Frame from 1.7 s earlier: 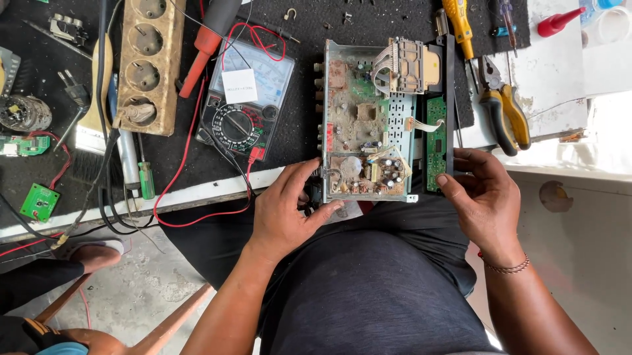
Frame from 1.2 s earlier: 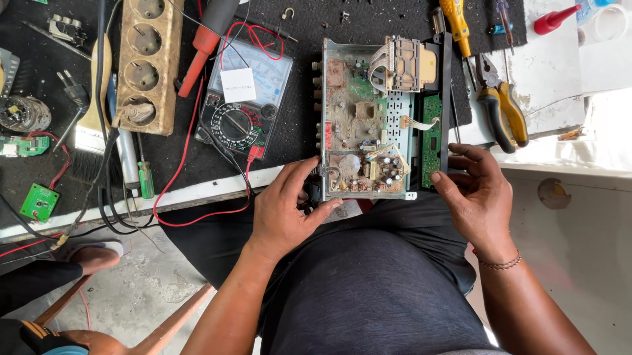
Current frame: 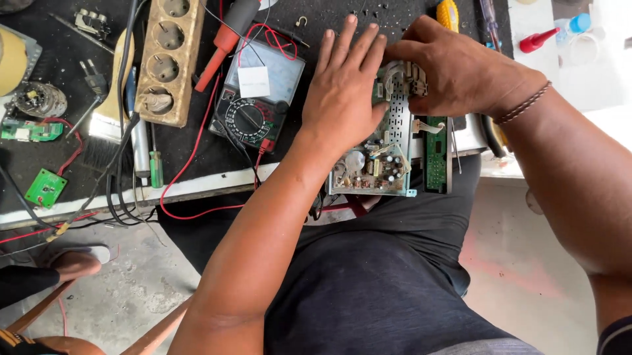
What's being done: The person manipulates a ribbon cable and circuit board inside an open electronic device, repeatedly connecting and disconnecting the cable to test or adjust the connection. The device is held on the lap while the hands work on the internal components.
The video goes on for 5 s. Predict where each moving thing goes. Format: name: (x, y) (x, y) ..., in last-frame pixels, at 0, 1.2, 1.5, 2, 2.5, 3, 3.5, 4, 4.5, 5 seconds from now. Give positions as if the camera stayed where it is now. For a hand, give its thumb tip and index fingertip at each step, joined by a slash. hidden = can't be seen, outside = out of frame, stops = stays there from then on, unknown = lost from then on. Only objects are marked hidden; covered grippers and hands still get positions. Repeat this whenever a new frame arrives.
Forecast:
black front panel with green board: (437, 133) (440, 130) (440, 129) (441, 121) (441, 112) (440, 109) (438, 109) (442, 110) (458, 76) (458, 76)
white ribbon cable: (391, 73) hidden hidden hidden hidden hidden hidden hidden (386, 62) (386, 61)
left hand: (388, 104)/(382, 36) (390, 113)/(369, 23) (396, 118)/(367, 36) (396, 117)/(372, 44) (396, 117)/(370, 45) (395, 117)/(369, 44) (395, 117)/(370, 43) (398, 117)/(369, 43) (383, 110)/(374, 51) (380, 81)/(378, 72)
right hand: (411, 107)/(380, 51) (398, 84)/(386, 88) (396, 81)/(393, 88) (393, 86)/(396, 90) (392, 85)/(398, 88) (396, 86)/(399, 90) (399, 79)/(394, 85) (405, 88)/(382, 81) (399, 111)/(407, 101) (381, 88)/(405, 107)

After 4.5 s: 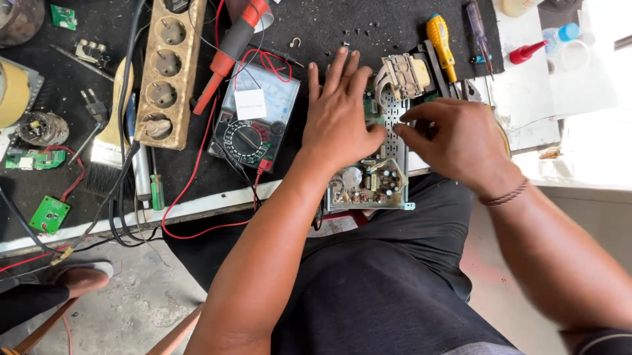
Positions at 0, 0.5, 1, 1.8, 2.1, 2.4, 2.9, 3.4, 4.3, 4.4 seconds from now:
left hand: (379, 126)/(369, 71) (375, 99)/(373, 90) (361, 107)/(377, 87) (375, 144)/(375, 69) (376, 145)/(374, 68) (379, 146)/(376, 69) (380, 143)/(376, 69) (384, 140)/(374, 69) (385, 148)/(374, 72) (383, 149)/(374, 71)
right hand: (394, 128)/(403, 118) (377, 106)/(401, 122) (378, 104)/(396, 122) (380, 107)/(395, 122) (379, 105)/(395, 121) (380, 105)/(396, 121) (380, 107)/(395, 114) (380, 106)/(395, 113) (374, 108)/(396, 116) (375, 109)/(395, 117)

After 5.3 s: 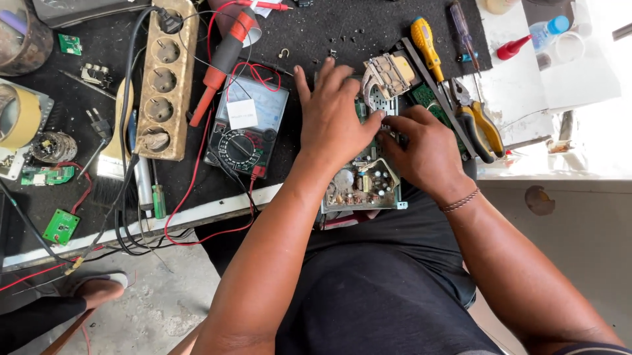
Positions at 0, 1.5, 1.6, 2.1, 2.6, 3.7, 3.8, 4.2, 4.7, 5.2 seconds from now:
left hand: (382, 112)/(359, 93) (372, 96)/(359, 101) (373, 96)/(359, 98) (375, 96)/(362, 112) (374, 99)/(364, 112) (375, 103)/(361, 120) (375, 103)/(362, 116) (379, 108)/(366, 104) (372, 110)/(360, 116) (378, 100)/(361, 106)
right hand: (383, 135)/(385, 121) (370, 138)/(377, 111) stops

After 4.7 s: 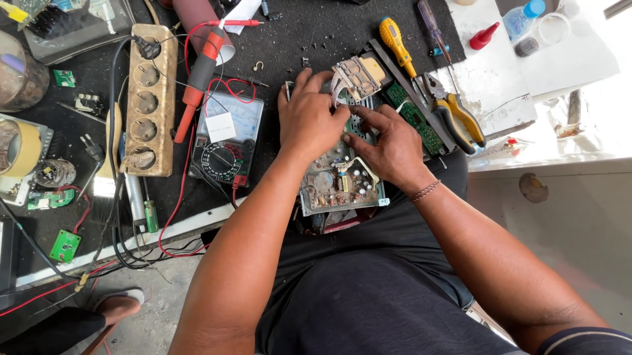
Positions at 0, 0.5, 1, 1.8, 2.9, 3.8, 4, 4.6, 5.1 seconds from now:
left hand: (345, 111)/(336, 118) (350, 102)/(337, 108) (349, 103)/(339, 102) (349, 102)/(338, 108) (347, 102)/(336, 105) (346, 104)/(337, 111) (346, 105)/(336, 113) (347, 105)/(339, 109) (348, 102)/(339, 104)

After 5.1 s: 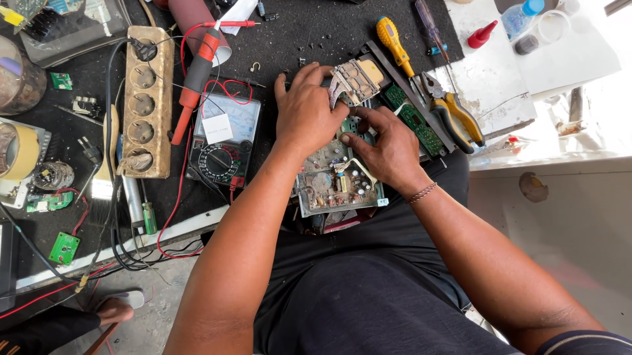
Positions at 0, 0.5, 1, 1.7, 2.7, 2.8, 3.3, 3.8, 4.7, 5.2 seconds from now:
left hand: (345, 103)/(336, 105) (345, 103)/(334, 101) (345, 100)/(334, 99) (343, 101)/(334, 102) (340, 102)/(331, 105) (340, 100)/(332, 103) (342, 102)/(333, 99) (339, 103)/(333, 99) (343, 101)/(333, 104) (316, 120)/(324, 82)

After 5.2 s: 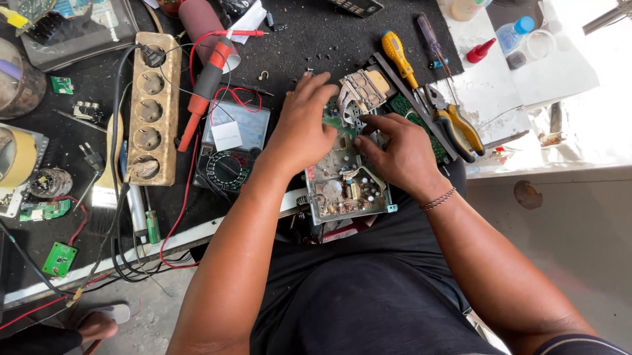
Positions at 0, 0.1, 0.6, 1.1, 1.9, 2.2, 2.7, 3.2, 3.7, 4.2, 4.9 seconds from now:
open metal chassis with circuit board: (343, 156) (343, 156) (338, 162) (335, 169) (332, 171) (332, 171) (333, 168) (340, 165) stops
black front panel with green board: (409, 110) (409, 110) (409, 110) (409, 110) (406, 106) (410, 107) (408, 101) (405, 101) (405, 97) stops
white ribbon cable: (346, 99) (346, 99) (334, 106) (334, 112) (336, 110) (343, 109) stops
left hand: (326, 128)/(334, 91) (316, 124)/(330, 89) (306, 128)/(314, 102) (313, 160)/(276, 116) (309, 171)/(292, 125) (308, 172)/(292, 125) (324, 166)/(290, 118) (341, 163)/(312, 98) (334, 154)/(311, 100) (333, 142)/(306, 100) (335, 141)/(309, 99)
right hand: (358, 137)/(361, 120) (356, 136)/(360, 121) (339, 134)/(349, 128) (339, 133)/(343, 127) (335, 130)/(349, 129) (336, 126)/(350, 130) (333, 128)/(350, 129) (335, 126)/(348, 125) (340, 127)/(349, 128) (342, 125)/(352, 128) (339, 125)/(349, 122)

